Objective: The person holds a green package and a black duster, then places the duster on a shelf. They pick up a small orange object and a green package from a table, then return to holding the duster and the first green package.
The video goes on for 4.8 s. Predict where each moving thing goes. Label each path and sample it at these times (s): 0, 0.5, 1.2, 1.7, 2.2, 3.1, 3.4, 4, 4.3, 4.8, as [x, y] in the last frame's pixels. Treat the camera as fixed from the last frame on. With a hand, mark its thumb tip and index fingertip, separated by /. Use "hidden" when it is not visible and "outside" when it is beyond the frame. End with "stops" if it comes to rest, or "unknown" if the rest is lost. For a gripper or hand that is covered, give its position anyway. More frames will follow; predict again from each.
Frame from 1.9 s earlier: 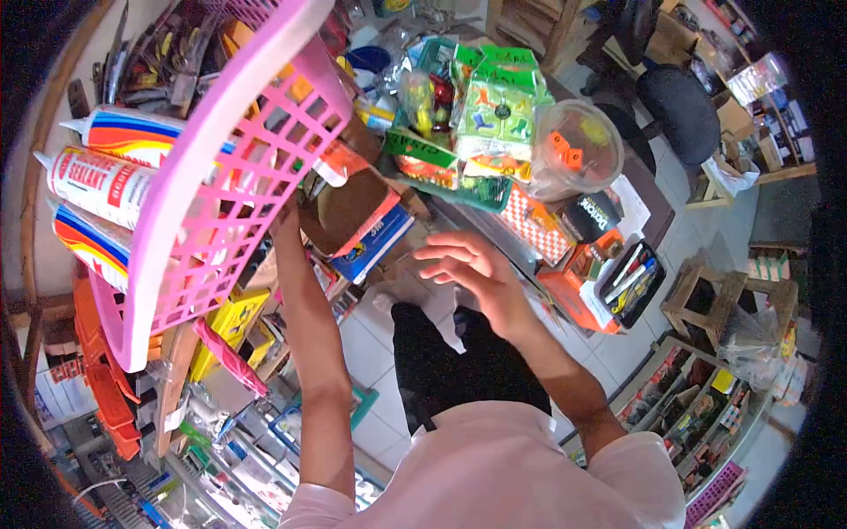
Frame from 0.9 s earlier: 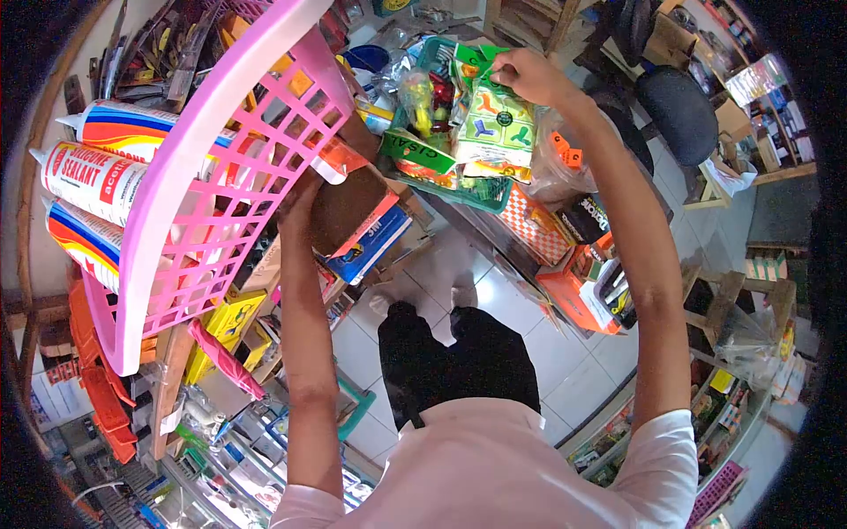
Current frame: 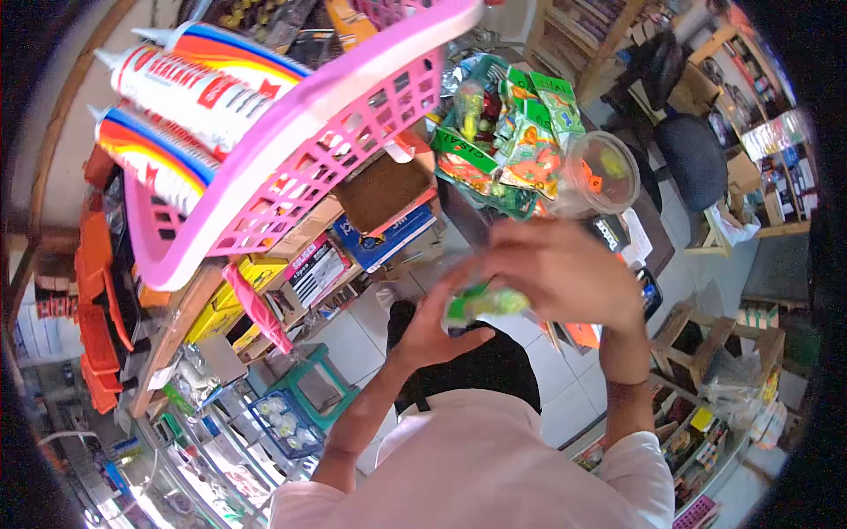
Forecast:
green-topped plastic package bundle: [484, 303] [392, 348] [256, 378] [237, 338] [246, 324] [282, 314] [320, 351] [349, 324] [351, 333] [345, 328]
black feather duster with pink handle: [254, 307] [211, 266] [256, 345] [339, 359] [349, 334] [358, 314] [364, 311] [397, 287] [384, 312] [390, 308]
left hand: [485, 328]/[472, 282] [367, 350]/[389, 333] [248, 387]/[252, 364] [224, 371]/[233, 340] [240, 353]/[254, 322] [271, 333]/[303, 295] [268, 329]/[304, 298] [301, 310]/[318, 294] [315, 308]/[325, 299] [312, 290]/[328, 267]
right hand: [512, 285]/[495, 268] [253, 317]/[248, 299] [372, 416]/[353, 402] [438, 385]/[434, 369] [462, 375]/[457, 362] [466, 372]/[465, 373] [475, 364]/[482, 369] [496, 356]/[509, 366] [500, 356]/[517, 366] [501, 353]/[519, 363]

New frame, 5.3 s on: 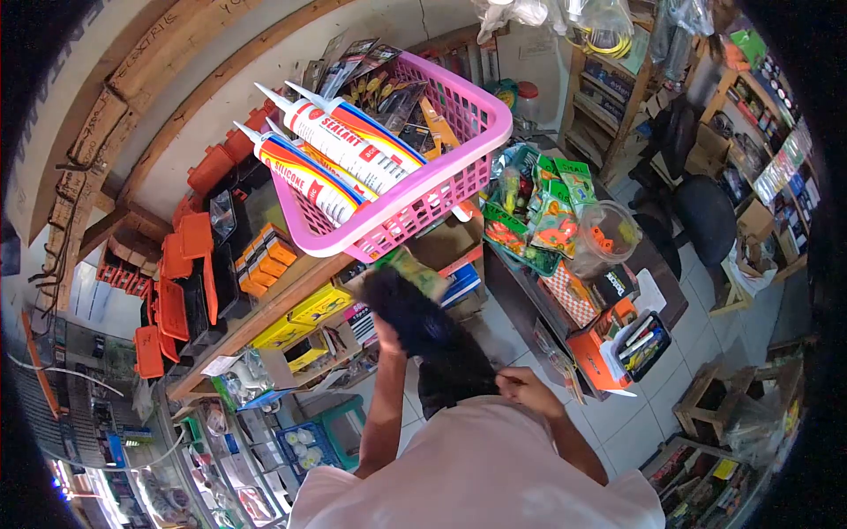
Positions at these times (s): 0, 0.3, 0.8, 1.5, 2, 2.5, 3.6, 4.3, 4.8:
green-topped plastic package bundle: [413, 275] [454, 282] [438, 273] [476, 309] [427, 359] [432, 362] [429, 311] [433, 334] [489, 365]
black feather duster with pink handle: [426, 328] [433, 311] [435, 318] [434, 319] [442, 322] [452, 333] [442, 359] [461, 300] [469, 276]
left hand: [385, 305]/[397, 286] [410, 312]/[435, 298] [399, 312]/[424, 297] [424, 332]/[452, 331] [403, 342]/[426, 338] [412, 351]/[431, 349] [412, 332]/[426, 315] [417, 326]/[431, 316] [484, 373]/[487, 358]
right hand: [499, 379]/[510, 391] [502, 370]/[512, 380] [512, 368]/[521, 380] [516, 364]/[523, 369] [531, 363]/[540, 374] [533, 360]/[548, 371] [530, 369]/[546, 376] [536, 353]/[548, 363] [512, 359]/[523, 364]

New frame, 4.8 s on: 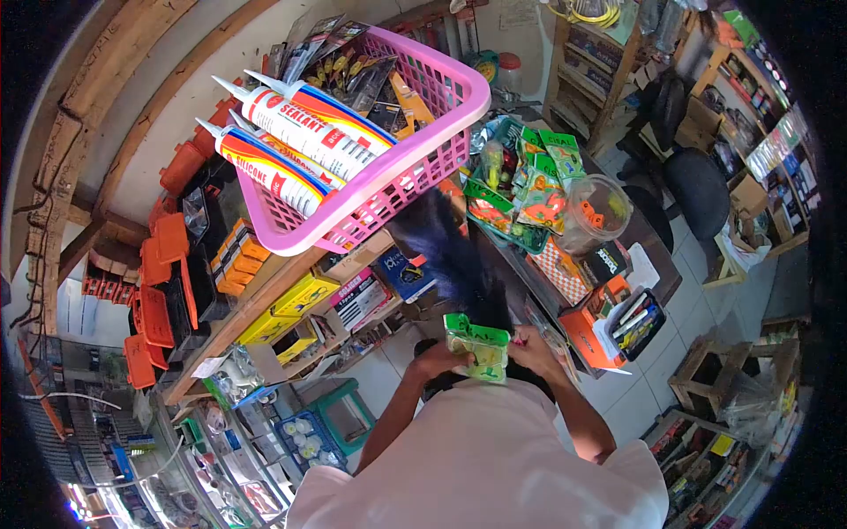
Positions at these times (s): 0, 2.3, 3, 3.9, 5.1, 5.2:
green-topped plastic package bundle: [478, 349] [387, 334] [410, 345] [392, 334] [364, 304] [374, 302]
black feather duster with pink handle: [453, 258] [431, 327] [440, 306] [434, 319] [431, 323] [444, 303]
left hand: [473, 358]/[476, 342] [384, 334]/[397, 325] [398, 347]/[408, 342] [373, 317]/[390, 296] [344, 312]/[366, 288] [342, 311]/[367, 288]
right hand: [501, 343]/[513, 348] [520, 372]/[529, 379] [529, 367]/[546, 370] [533, 365]/[547, 372] [513, 363]/[527, 372] [515, 363]/[528, 372]

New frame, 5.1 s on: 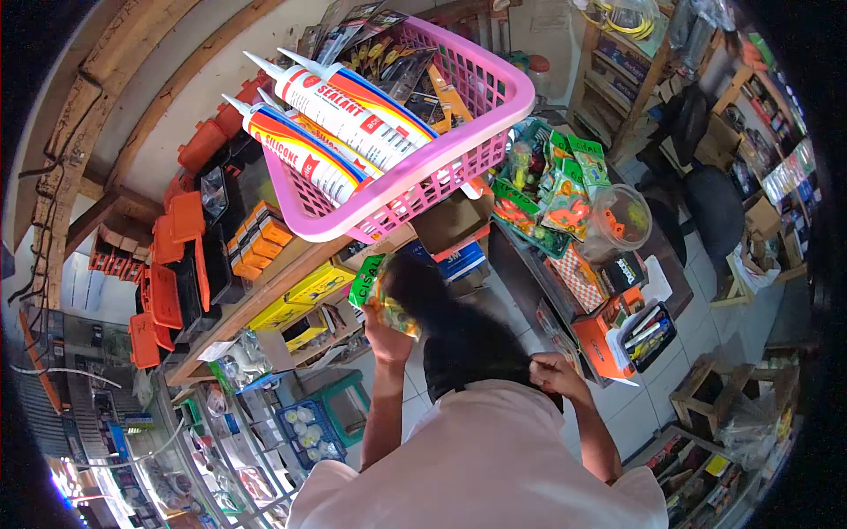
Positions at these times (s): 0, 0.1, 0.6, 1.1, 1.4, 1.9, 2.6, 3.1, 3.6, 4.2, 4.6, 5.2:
green-topped plastic package bundle: [384, 296] [394, 295] [378, 284] [422, 283] [384, 309] [392, 312] [380, 306] [395, 333] [415, 300] [403, 224] [370, 197] hidden
black feather duster with pink handle: [450, 320] [464, 301] [441, 323] [428, 332] [435, 302] [439, 310] [386, 362] [326, 268] [342, 274] stops
left hand: [363, 303]/[386, 280] [361, 302]/[388, 281] [368, 305]/[394, 283] [377, 311]/[402, 292] [382, 309]/[400, 292] [387, 312]/[400, 298] [349, 321]/[370, 301] [368, 326]/[390, 308] [398, 312]/[408, 303] [391, 236]/[383, 213] [367, 180]/[366, 164] [408, 154]/[393, 133]
right hand: [529, 366]/[541, 376] [530, 367]/[543, 376] [527, 365]/[542, 374] [516, 364]/[531, 375] [514, 366]/[530, 375] [522, 366]/[539, 375] [492, 378]/[502, 380] [322, 260]/[321, 262] [363, 269]/[368, 259] [513, 308]/[511, 300] [503, 316]/[501, 313] [485, 317]/[483, 315]

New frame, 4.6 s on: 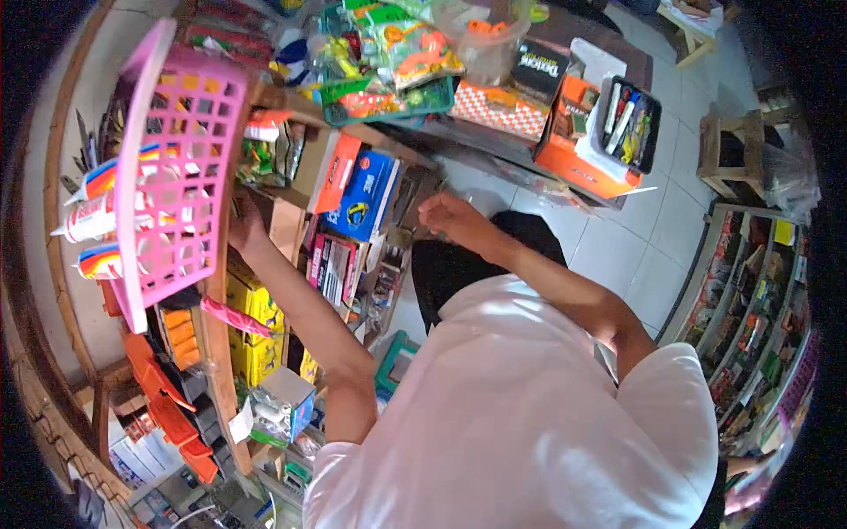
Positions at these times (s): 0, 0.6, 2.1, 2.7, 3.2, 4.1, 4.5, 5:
black feather duster with pink handle: [218, 311] [218, 311] [218, 311] [218, 311] [218, 311] [187, 356] [313, 331] [366, 305]
green-topped plastic package: [404, 8] hidden outside outside [379, 276] [315, 359] [278, 361] [282, 349]
left hand: [222, 199]/[214, 186] [243, 142]/[217, 140] [413, 227]/[399, 215] [398, 226]/[392, 209] [364, 307]/[386, 266] [299, 387]/[299, 364] [267, 381]/[261, 368] [267, 376]/[265, 357]
right hand: [421, 218]/[422, 214] [412, 230]/[412, 228] [379, 12]/outside outside [386, 301]/[370, 255] [298, 383]/[297, 374] [432, 379]/[428, 363] [474, 373]/[472, 358]

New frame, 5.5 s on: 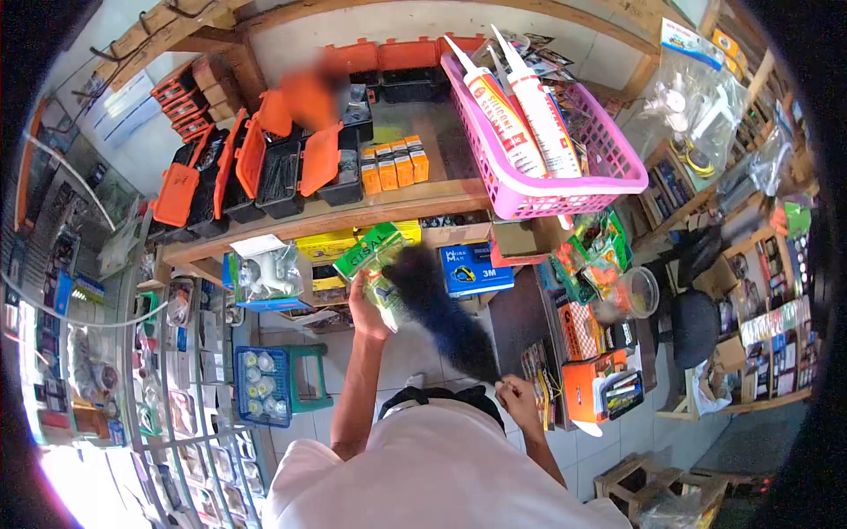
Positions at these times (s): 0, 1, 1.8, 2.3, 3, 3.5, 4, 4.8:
black feather duster with pink handle: [439, 311] [429, 330] [456, 332] [455, 324] [448, 317] [434, 318] [411, 326] [412, 324]
green-topped plastic package: [379, 271] [404, 265] [389, 288] [390, 286] [390, 297] [383, 305] [411, 283] [390, 281]
left hand: [360, 273]/[379, 265] [372, 271]/[404, 265] [368, 283]/[393, 274] [371, 282]/[393, 271] [370, 282]/[399, 275] [354, 292]/[397, 283] [350, 292]/[392, 281] [346, 293]/[375, 280]
right hand: [495, 388]/[500, 396] [477, 407]/[474, 397] [487, 415]/[486, 399] [487, 407]/[482, 395] [484, 400]/[477, 387] [483, 392]/[477, 380] [473, 392]/[468, 379] [466, 392]/[460, 389]

